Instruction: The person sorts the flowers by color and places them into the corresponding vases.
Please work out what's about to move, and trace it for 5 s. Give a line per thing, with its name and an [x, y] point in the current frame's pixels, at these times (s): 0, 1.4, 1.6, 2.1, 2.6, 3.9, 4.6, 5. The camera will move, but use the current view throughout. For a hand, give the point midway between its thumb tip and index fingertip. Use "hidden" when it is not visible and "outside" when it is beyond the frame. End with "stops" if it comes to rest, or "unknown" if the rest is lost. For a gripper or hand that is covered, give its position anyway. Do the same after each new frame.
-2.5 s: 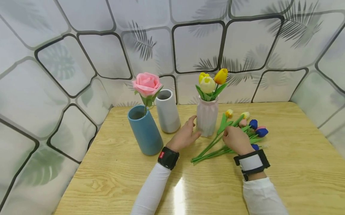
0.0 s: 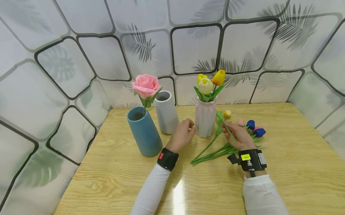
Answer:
cream tulip: [227, 130] [264, 55] [265, 56] [249, 56] [235, 73] [217, 91] stops
left hand: [194, 126] [203, 116] stops
right hand: [223, 121] [236, 75] [236, 75] [228, 78] [220, 91] [219, 102] [215, 135] [217, 136]

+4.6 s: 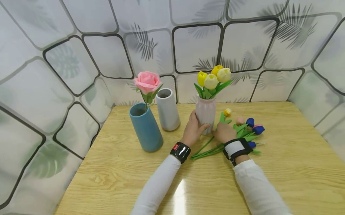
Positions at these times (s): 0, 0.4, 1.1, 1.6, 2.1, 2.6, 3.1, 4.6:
cream tulip: [218, 130] [218, 129] [222, 119] [222, 112] [223, 104] [226, 100] [243, 101] [221, 88]
right hand: [215, 132] [217, 134] [219, 122] [217, 118] [218, 113] [217, 106] [224, 94] [213, 96]

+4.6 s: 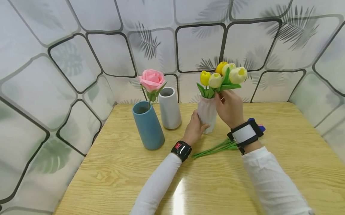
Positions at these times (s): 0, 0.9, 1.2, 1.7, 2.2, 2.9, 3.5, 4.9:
pale pink tulip: [238, 122] [238, 122] [238, 122] [238, 122] [238, 122] [226, 130] [242, 113] [222, 123]
left hand: [204, 117] [204, 117] [203, 117] [195, 125] [188, 121] [186, 121] [177, 127] [145, 110]
right hand: [216, 95] [218, 98] [219, 107] [225, 135] [224, 141] [223, 131] [234, 115] [195, 114]

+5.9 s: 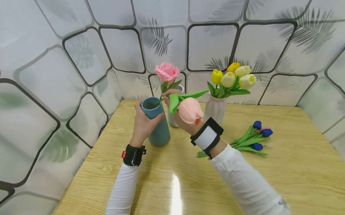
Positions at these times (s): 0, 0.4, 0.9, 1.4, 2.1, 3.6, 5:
pale pink tulip: [177, 102] [160, 93] [164, 91] [160, 99] stops
blue tulip: [250, 140] [250, 140] [250, 140] [250, 140] [250, 140] [250, 140] [238, 126]
blue tulip: [245, 137] [245, 137] [245, 137] [245, 137] [245, 137] [245, 137] [235, 126]
deep pink tulip: [255, 134] [255, 134] [255, 134] [255, 134] [255, 134] [255, 134] [239, 127]
right hand: [162, 102] [158, 97] [160, 100] [174, 116] [218, 139] [232, 144] [226, 134]

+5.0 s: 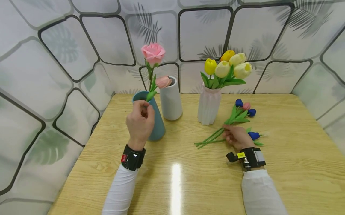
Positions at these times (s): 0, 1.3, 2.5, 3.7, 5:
blue tulip: [233, 122] [236, 76] [208, 54] [190, 63] [180, 76]
left hand: [148, 105] [173, 108] [168, 100] [168, 100] [167, 105]
right hand: [222, 127] [197, 87] [179, 68] [176, 79] [215, 127]

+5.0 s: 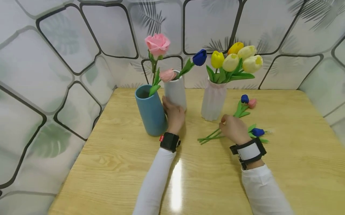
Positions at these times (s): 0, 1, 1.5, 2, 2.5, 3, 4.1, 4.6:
blue tulip: [236, 114] [236, 114] [236, 116] [235, 116] [231, 115] [232, 108] [241, 64] [199, 56]
right hand: [220, 123] [223, 127] [225, 126] [231, 120] [224, 115] [225, 110] [206, 76] [179, 63]

